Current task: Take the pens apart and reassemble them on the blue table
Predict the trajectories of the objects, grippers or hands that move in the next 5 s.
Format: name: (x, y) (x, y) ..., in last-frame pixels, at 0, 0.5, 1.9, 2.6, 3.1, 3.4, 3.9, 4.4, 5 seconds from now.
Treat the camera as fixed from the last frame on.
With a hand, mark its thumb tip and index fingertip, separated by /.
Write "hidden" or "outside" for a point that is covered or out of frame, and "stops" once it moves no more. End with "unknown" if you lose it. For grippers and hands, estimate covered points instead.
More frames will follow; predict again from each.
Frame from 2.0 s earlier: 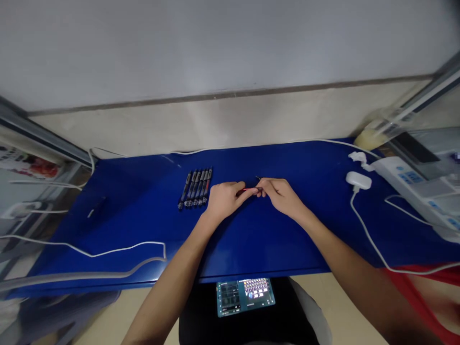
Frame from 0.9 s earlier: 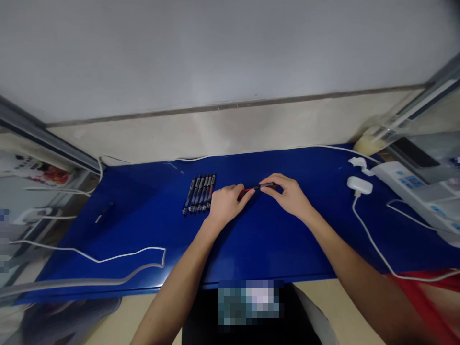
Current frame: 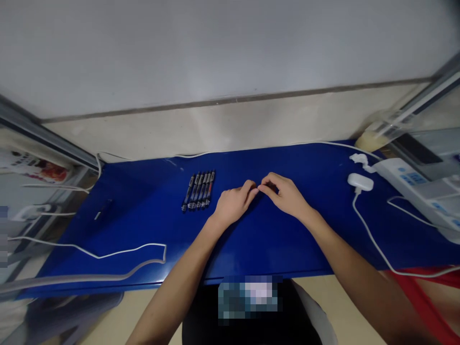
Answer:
red and gray click pen: (259, 187) (262, 191) (272, 184) (293, 182) (296, 186) stops
left hand: (259, 194)/(254, 189) (263, 197)/(258, 191) (268, 197)/(262, 195) (268, 216)/(268, 215) unknown
right hand: (259, 186)/(263, 190) (262, 181)/(275, 200) (282, 165)/(274, 173) (310, 155)/(307, 177) (313, 160)/(313, 179) stops

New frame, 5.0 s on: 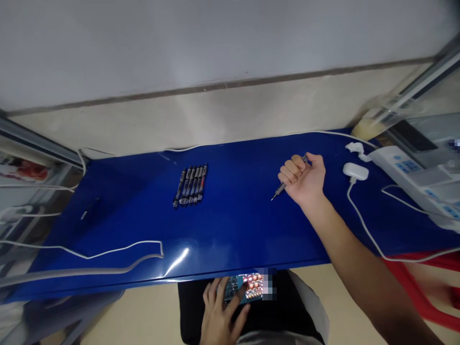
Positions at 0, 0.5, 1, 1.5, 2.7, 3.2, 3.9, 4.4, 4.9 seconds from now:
left hand: (243, 302)/(244, 285) (235, 301)/(242, 288) (242, 303)/(247, 286) (240, 304)/(245, 289) (249, 307)/(251, 291) (261, 309)/(262, 284) (258, 324)/(260, 303) (261, 325)/(265, 301) (263, 327)/(265, 303)

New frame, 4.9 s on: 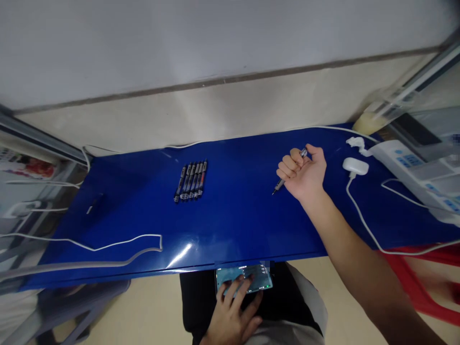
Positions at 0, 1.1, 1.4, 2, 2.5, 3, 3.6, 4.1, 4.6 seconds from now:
left hand: (262, 316)/(263, 294) (251, 297)/(251, 278) (238, 286)/(238, 269) (245, 295)/(247, 277) (228, 289)/(234, 272) (234, 291)/(237, 276) (248, 294)/(247, 280) (257, 293)/(257, 276) (248, 295)/(248, 281)

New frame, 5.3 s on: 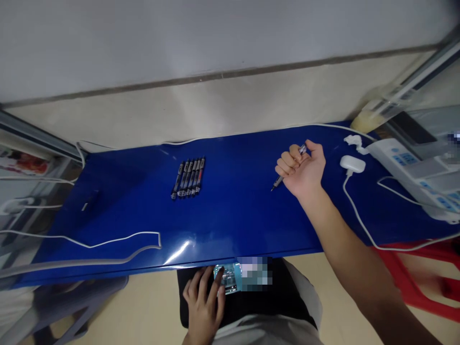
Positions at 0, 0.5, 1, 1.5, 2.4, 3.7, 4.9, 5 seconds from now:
left hand: (219, 287)/(224, 272) (214, 283)/(218, 267) (231, 306)/(236, 287) (226, 309)/(234, 287) (225, 309)/(232, 288) (226, 306)/(234, 289) (266, 313)/(267, 286) (264, 310)/(266, 284)

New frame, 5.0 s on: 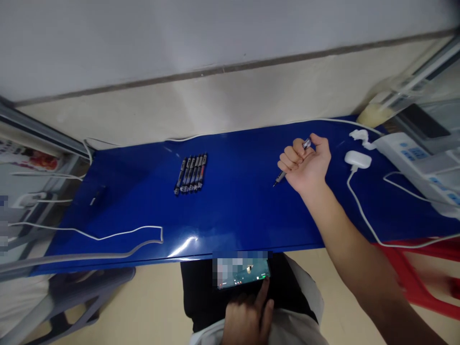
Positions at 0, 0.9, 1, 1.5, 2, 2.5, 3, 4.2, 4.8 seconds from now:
red and gray click pen: (292, 164) (291, 165) (290, 165) (291, 164) (288, 164) (291, 163) (292, 161) (284, 171) (241, 160)
left hand: (266, 303)/(267, 278) (244, 303)/(248, 278) (243, 301)/(247, 278) (242, 303)/(246, 280) (241, 312)/(252, 296) (260, 303)/(255, 300) (270, 295)/(268, 279) (238, 220)/(244, 203) (210, 172)/(190, 158)
right hand: (313, 128)/(308, 155) (313, 127)/(308, 155) (312, 128)/(308, 155) (310, 131)/(307, 155) (310, 130)/(305, 156) (309, 129)/(306, 155) (314, 126)/(306, 154) (282, 134)/(275, 154) (257, 157)/(247, 156)

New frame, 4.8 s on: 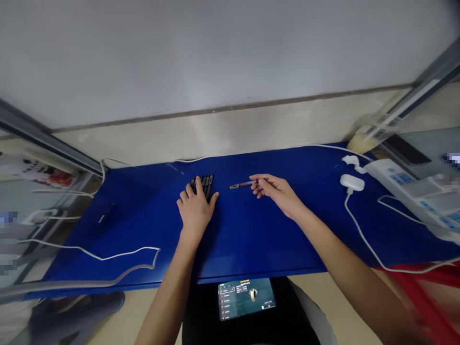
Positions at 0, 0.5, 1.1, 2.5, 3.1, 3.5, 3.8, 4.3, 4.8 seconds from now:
red and gray click pen: (247, 184) (238, 193) (249, 183) (246, 191) (246, 191) (243, 195) (243, 195) (241, 199) (243, 191)
bunch of black pens: (199, 191) (216, 186) (236, 180) (245, 182) (246, 182) (240, 182) (243, 181) stops
left hand: (215, 192)/(197, 178) (222, 188)/(215, 174) (233, 181)/(236, 169) (243, 188)/(247, 174) (243, 187)/(246, 173) (222, 172)/(227, 162) (225, 172)/(230, 161) (248, 206)/(243, 176) (255, 196)/(243, 172)
right hand: (259, 180)/(250, 179) (242, 207)/(231, 203) (239, 202)/(232, 196) (254, 180)/(251, 169) (254, 179)/(251, 169) (265, 164)/(252, 163) (264, 162)/(250, 164) (258, 166)/(249, 166) (258, 166)/(247, 167)

